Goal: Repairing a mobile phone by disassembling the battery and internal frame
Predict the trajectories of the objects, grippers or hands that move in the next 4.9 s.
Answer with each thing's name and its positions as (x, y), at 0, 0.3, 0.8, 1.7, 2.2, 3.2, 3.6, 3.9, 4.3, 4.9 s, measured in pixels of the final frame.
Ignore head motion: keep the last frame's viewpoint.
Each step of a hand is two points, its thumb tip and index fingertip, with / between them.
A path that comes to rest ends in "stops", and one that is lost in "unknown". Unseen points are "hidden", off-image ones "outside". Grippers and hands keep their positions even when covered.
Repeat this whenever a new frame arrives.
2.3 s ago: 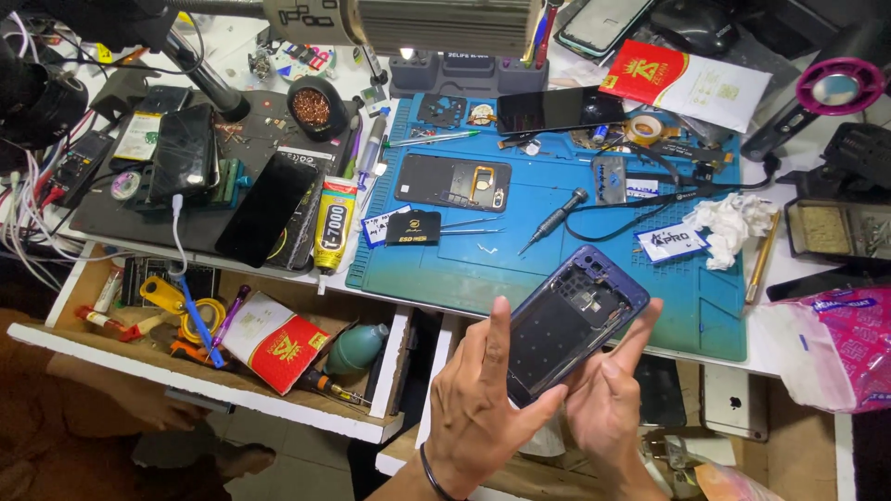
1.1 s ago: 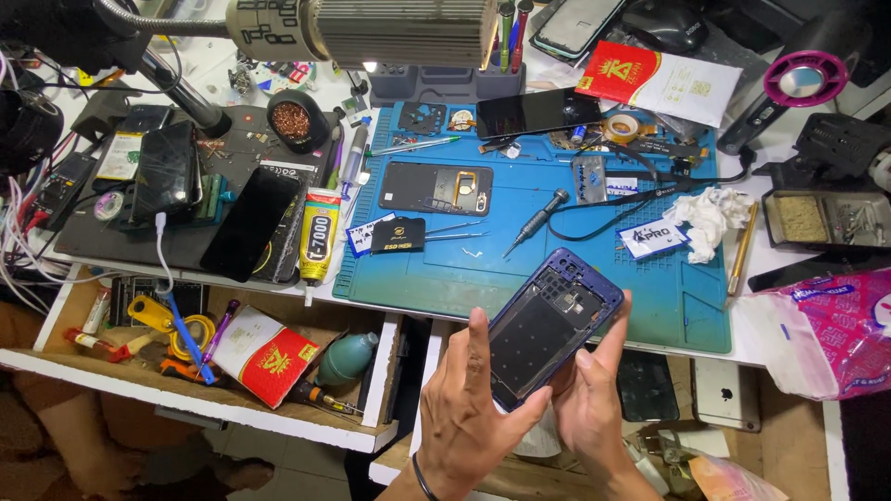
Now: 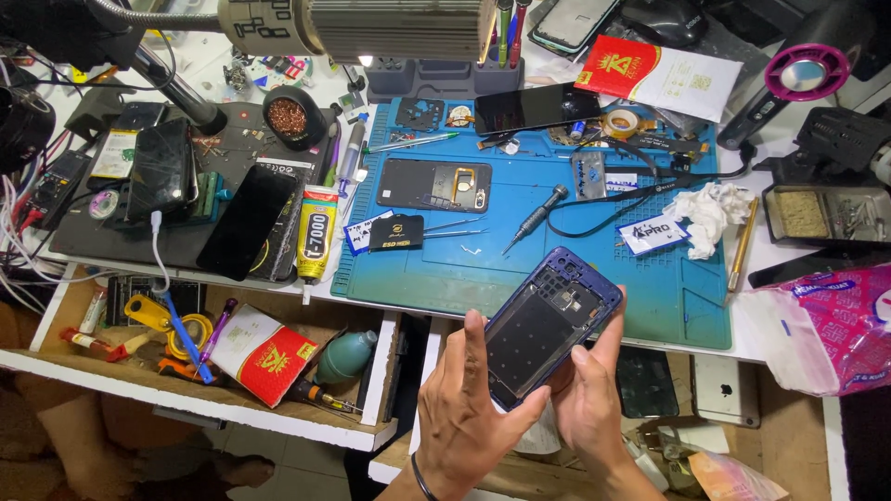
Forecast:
blue plastic phone frame: (546, 326) (547, 325) (547, 329) (546, 328) (546, 328) (556, 335) (489, 308) (448, 272) (483, 290) (372, 244)
black and silver inner cover plate: (542, 328) (542, 328) (542, 332) (541, 330) (543, 331) (550, 334) (549, 333) (572, 325) (583, 326) (584, 326)
opened phone body with battery: (544, 331) (545, 330) (545, 333) (544, 332) (544, 332) (551, 337) (547, 337) (570, 329) (582, 330) (582, 330)
left hand: (543, 383)/(468, 319) (544, 384)/(466, 318) (545, 384)/(471, 319) (543, 391)/(467, 331) (523, 385)/(437, 309) (484, 339)/(488, 337) (461, 329)/(471, 326) (405, 298)/(410, 292) (434, 287)/(435, 283) (382, 270)/(391, 264)
right hand: (579, 346)/(618, 287) (578, 347)/(618, 287) (580, 342)/(620, 286) (579, 341)/(617, 287) (581, 340)/(617, 288) (641, 345)/(604, 281) (637, 341)/(619, 288) (660, 344)/(647, 285) (670, 345)/(663, 284) (668, 346)/(661, 283)

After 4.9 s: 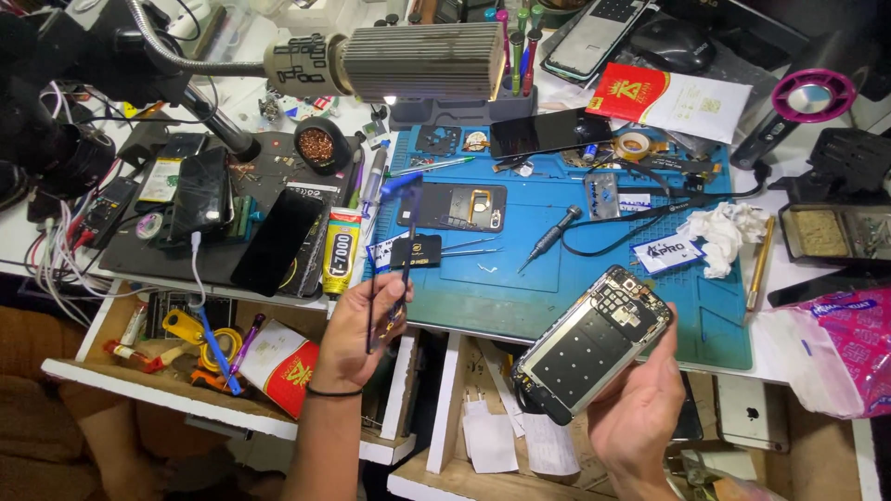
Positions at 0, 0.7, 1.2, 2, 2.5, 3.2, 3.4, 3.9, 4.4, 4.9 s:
blue plastic phone frame: (391, 262) (483, 289) (507, 293) (507, 293) (507, 293) (507, 293) (507, 293) (506, 302) (501, 295) (540, 291)
black and silver inner cover plate: (594, 341) (588, 344) (578, 342) (580, 341) (563, 339) (394, 283) (394, 277) stops
left hand: (400, 286)/(409, 281) (432, 291)/(436, 286) (528, 348)/(502, 300) (577, 397)/(528, 306) (563, 380)/(492, 292) (399, 315)/(352, 250) (429, 314)/(388, 258) (492, 349)/(470, 277) (505, 363)/(463, 275) (542, 354)/(489, 283)
right hand: (676, 361)/(671, 300) (671, 359)/(665, 301) (656, 354)/(656, 300) (642, 354)/(654, 305) (643, 354)/(651, 304) (658, 358)/(661, 304) (656, 356)/(660, 304) (662, 357)/(669, 308) (663, 356)/(666, 304) (664, 363)/(671, 307)

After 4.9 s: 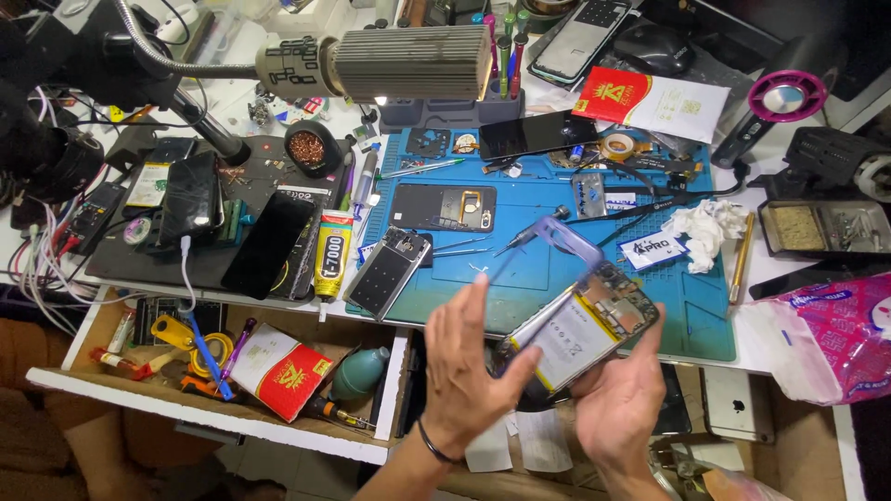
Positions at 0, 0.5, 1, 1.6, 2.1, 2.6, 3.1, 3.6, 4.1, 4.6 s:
blue plastic phone frame: (536, 285) (513, 288) stops
black and silver inner cover plate: (388, 273) (397, 263) (444, 262) (596, 332) (596, 335) (583, 343) (575, 340) (572, 340) (574, 341) (557, 350)
opened phone body with battery: (578, 335) (589, 336) (580, 336) (586, 342) (585, 343) (574, 348) (570, 346) (570, 347) (570, 349) (556, 358)
left hand: (538, 348)/(486, 278) (428, 290)/(383, 241) (467, 310)/(407, 249) (597, 378)/(555, 308) (591, 387)/(539, 298) (521, 349)/(529, 335) (518, 352)/(524, 339) (512, 360)/(522, 347) (515, 365)/(521, 349) (527, 335)/(534, 303)
right hand: (656, 356)/(662, 302) (672, 358)/(677, 303) (657, 358)/(666, 310) (640, 364)/(656, 310) (600, 354)/(654, 307) (598, 354)/(642, 301) (595, 351)/(636, 299) (595, 352)/(638, 298) (593, 356)/(638, 300) (581, 362)/(623, 301)

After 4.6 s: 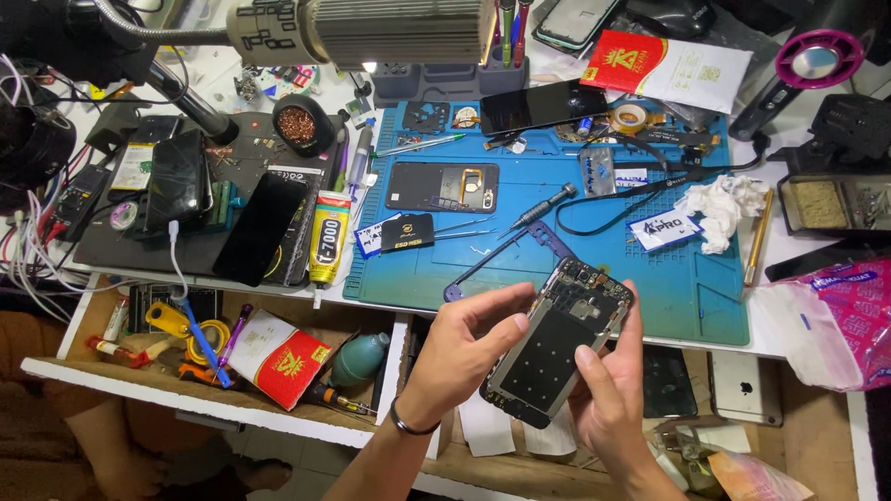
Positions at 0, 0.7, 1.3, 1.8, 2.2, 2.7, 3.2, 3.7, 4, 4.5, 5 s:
blue plastic phone frame: (510, 267) (510, 267) (510, 267) (510, 267) (518, 274) (459, 279) (442, 257) (453, 262) (535, 304) (592, 320) (591, 319)
black and silver inner cover plate: (558, 340) (554, 349) (556, 350) (560, 334) (603, 317) (602, 319) (590, 323) stops
opened phone body with battery: (557, 344) (553, 352) (554, 354) (559, 338) (601, 321) (600, 323) (589, 327) stops
left hand: (526, 322)/(533, 287) (532, 329)/(546, 296) (532, 330)/(544, 296) (494, 287)/(490, 242) (511, 325)/(485, 254) (441, 331)/(419, 247) (392, 285)/(451, 273) (412, 297)/(460, 279) (532, 362)/(486, 284) (585, 374)/(544, 295) (586, 369)/(541, 288)
right hand: (583, 348)/(628, 282) (580, 358)/(620, 285) (581, 358)/(620, 285) (586, 338)/(627, 280) (626, 329)/(680, 285) (630, 330)/(677, 285) (618, 331)/(666, 286) (616, 331)/(664, 287) (619, 333)/(663, 288) (644, 338)/(646, 278) (628, 344)/(651, 285)

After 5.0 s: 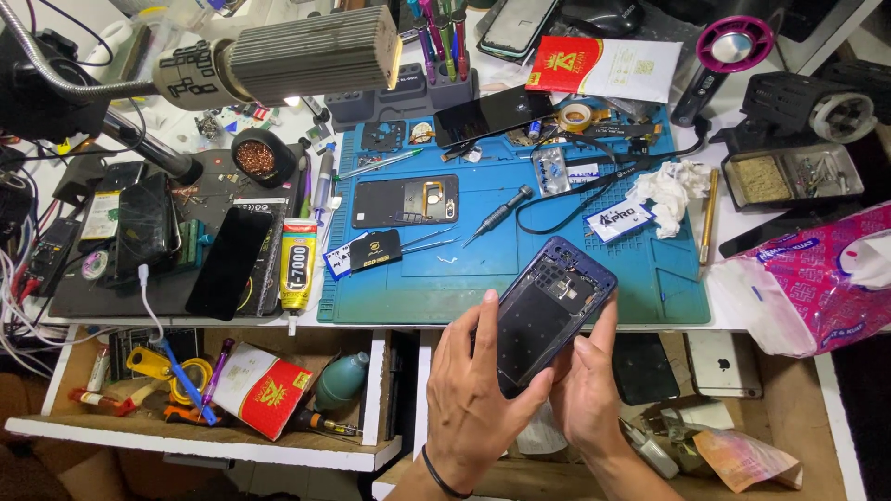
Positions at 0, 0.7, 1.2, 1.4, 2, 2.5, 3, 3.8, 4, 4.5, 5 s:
left hand: (544, 365)/(489, 292) (547, 370)/(486, 298) (550, 370)/(488, 299) (549, 373)/(487, 301) (531, 388)/(458, 308) (459, 355)/(472, 341) (468, 360)/(473, 336) (489, 386)/(444, 316) (534, 422)/(445, 324) (517, 410)/(424, 337) (515, 412)/(414, 335)

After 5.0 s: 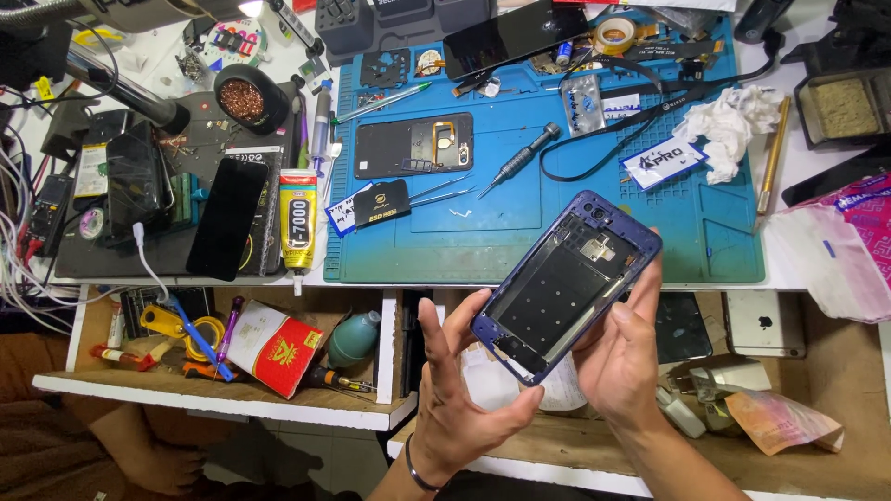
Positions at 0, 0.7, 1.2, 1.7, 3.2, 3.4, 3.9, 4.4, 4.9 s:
blue plastic phone frame: (567, 287) (567, 286) (569, 284) (568, 284) (532, 315) (526, 319) (512, 336) (503, 344) (502, 347)
black and silver inner cover plate: (564, 287) (566, 286) (567, 286) (565, 287) (531, 316) (524, 321) (511, 338) (502, 345) (502, 348)
opened phone body with battery: (565, 289) (567, 289) (568, 289) (566, 288) (531, 318) (524, 322) (511, 340) (502, 347) (502, 350)
left hand: (534, 383)/(420, 304) (533, 385)/(420, 302) (545, 372)/(451, 326) (543, 381)/(447, 317) (484, 304)/(497, 294) (483, 302)/(491, 282) (474, 285)/(483, 267) (471, 284)/(480, 251) (472, 275)/(482, 256)
right hand: (618, 305)/(648, 230) (628, 306)/(649, 231) (605, 311)/(644, 226) (597, 304)/(647, 229) (566, 319)/(602, 236) (558, 324)/(591, 240) (543, 337)/(567, 249) (539, 343)/(562, 256) (537, 347)/(553, 259)

